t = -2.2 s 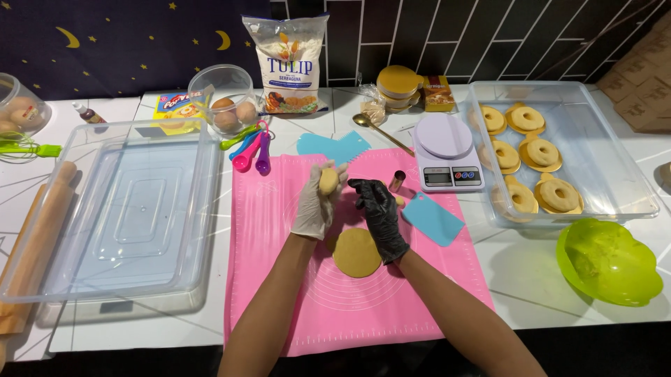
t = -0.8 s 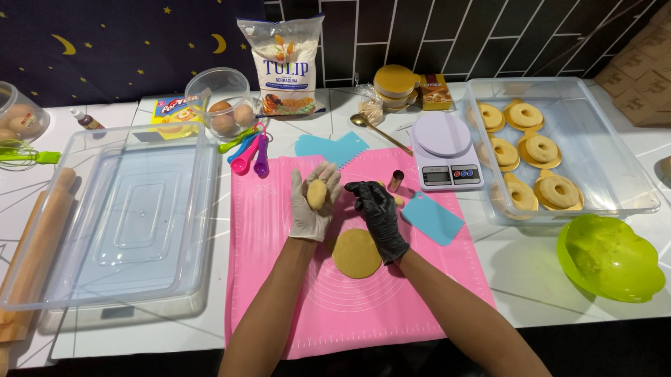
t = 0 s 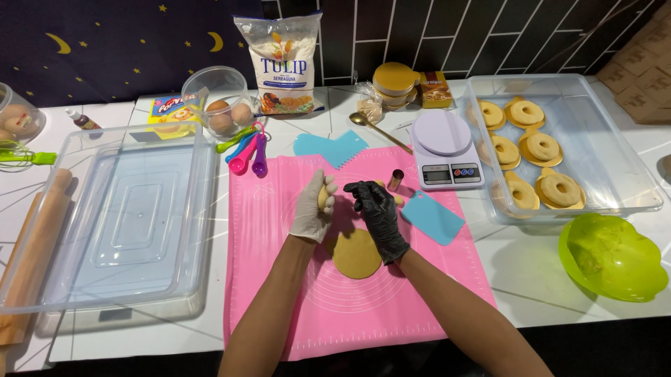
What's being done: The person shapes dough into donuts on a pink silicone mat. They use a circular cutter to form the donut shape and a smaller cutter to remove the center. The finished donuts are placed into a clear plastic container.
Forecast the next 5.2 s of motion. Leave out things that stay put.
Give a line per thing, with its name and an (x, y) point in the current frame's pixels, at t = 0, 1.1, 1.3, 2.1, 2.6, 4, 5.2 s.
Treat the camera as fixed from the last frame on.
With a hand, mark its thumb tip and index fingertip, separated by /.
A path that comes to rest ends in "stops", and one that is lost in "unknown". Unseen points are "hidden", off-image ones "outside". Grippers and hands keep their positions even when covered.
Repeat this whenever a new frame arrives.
small ball of dough: (323, 196) (315, 200) (312, 201) (314, 195) (312, 201) (311, 202) (324, 204)
left hand: (317, 169)/(330, 177) (296, 174)/(315, 176) (297, 172)/(315, 184) (296, 173)/(314, 171) (298, 173)/(315, 181) (294, 173)/(314, 184) (311, 169)/(330, 176)

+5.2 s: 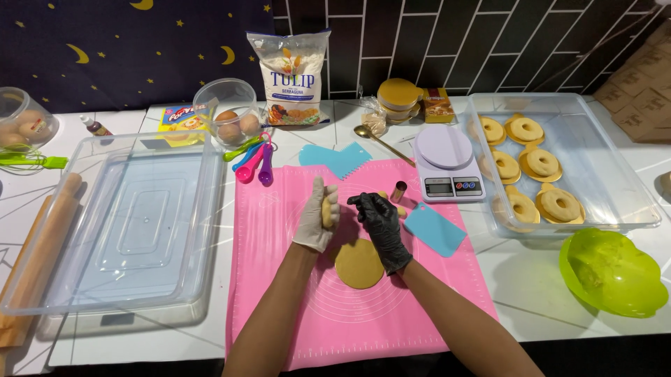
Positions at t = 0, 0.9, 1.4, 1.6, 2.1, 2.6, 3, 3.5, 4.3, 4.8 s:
small ball of dough: (327, 214) (325, 204) (323, 206) (324, 213) (359, 213) (361, 210) (377, 225) (366, 225) (376, 221) (373, 223)
left hand: (316, 179)/(335, 187) (314, 178)/(327, 176) (304, 179)/(328, 177) (311, 182)/(332, 181) (338, 194)/(333, 164) (302, 180)/(314, 171) (302, 178)/(320, 175) (306, 178)/(324, 176) stops
right hand: (362, 193)/(356, 200) (362, 192)/(353, 197) (364, 192)/(357, 196) (362, 193)/(355, 197) (374, 183)/(375, 199) (358, 188)/(343, 192) (371, 190)/(363, 207) (366, 192)/(357, 202) (370, 191)/(363, 216) (367, 189)/(368, 214)

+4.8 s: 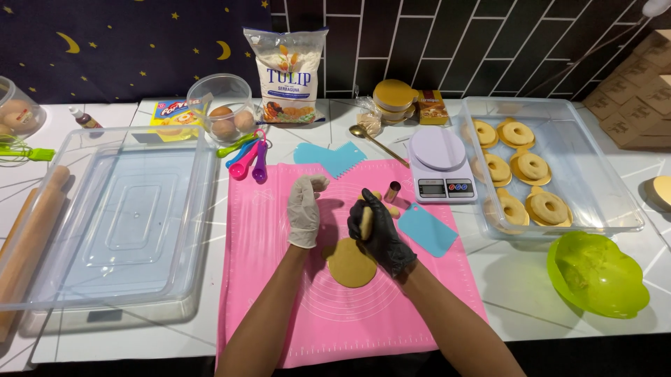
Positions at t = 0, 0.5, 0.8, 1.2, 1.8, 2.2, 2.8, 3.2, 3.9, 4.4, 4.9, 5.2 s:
small ball of dough: (366, 223) (371, 230) (364, 212) (354, 207) (356, 212) (362, 235) (359, 214) (364, 228) (377, 216) (372, 217) (368, 210) (368, 222)
right hand: (361, 188)/(361, 213) (383, 200)/(359, 209) (362, 192)/(345, 194) (363, 191)/(346, 188) (368, 188)/(347, 190) (369, 189)/(351, 199) (374, 189)/(349, 183) (370, 188)/(366, 202) (378, 188)/(367, 207) (374, 186)/(365, 195) (375, 186)/(350, 188) (371, 190)/(359, 207)

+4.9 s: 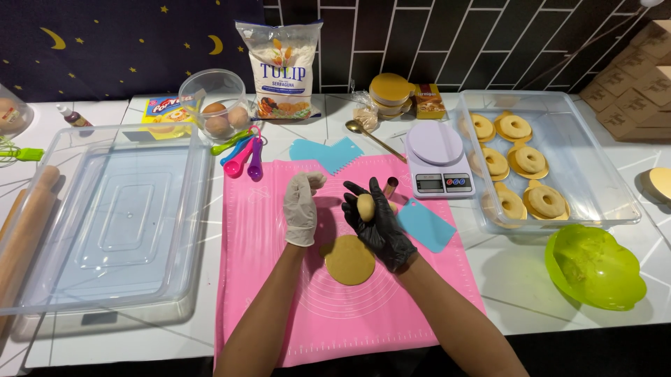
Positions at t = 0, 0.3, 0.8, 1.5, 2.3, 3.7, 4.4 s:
small ball of dough: (366, 206) (366, 218) (369, 220) (366, 219) (357, 198) (366, 222) (346, 206)
right hand: (372, 182)/(348, 184) (368, 186)/(356, 203) (370, 185)/(357, 201) (370, 183)/(369, 206) (363, 185)/(343, 184) (369, 184)/(367, 207) (358, 189)/(342, 182)

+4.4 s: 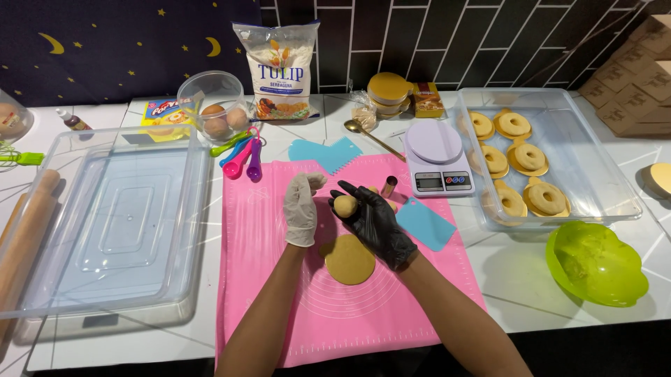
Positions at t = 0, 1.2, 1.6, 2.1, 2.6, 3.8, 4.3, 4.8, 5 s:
small ball of dough: (345, 206) (346, 206) (369, 231) (365, 209) (358, 207) (351, 211) (368, 231) (365, 209) (370, 229)
right hand: (357, 189)/(341, 183) (357, 187)/(344, 183) (365, 184)/(366, 215) (368, 182)/(349, 189) (361, 180)/(341, 185) (364, 188)/(345, 188) (366, 185)/(371, 215) (369, 182)/(351, 187) (368, 183)/(376, 212)

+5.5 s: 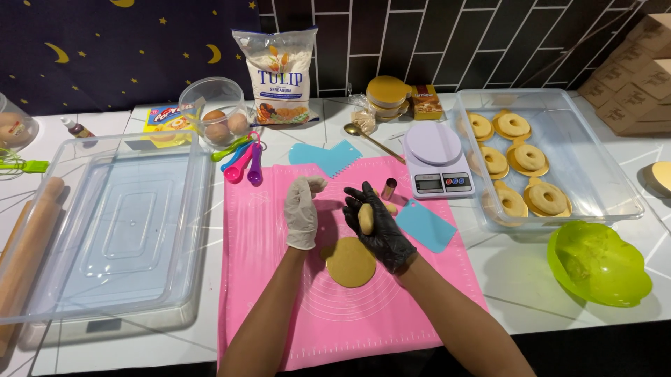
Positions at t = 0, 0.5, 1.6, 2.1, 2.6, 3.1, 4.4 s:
small ball of dough: (366, 218) (348, 207) (362, 220) (371, 228) (370, 226) (360, 227) (367, 224)
right hand: (365, 183)/(347, 189) (352, 192)/(341, 191) (365, 189)/(349, 201) (365, 187)/(364, 213) (364, 187)/(363, 208) (358, 194)/(349, 200) (365, 184)/(363, 206)

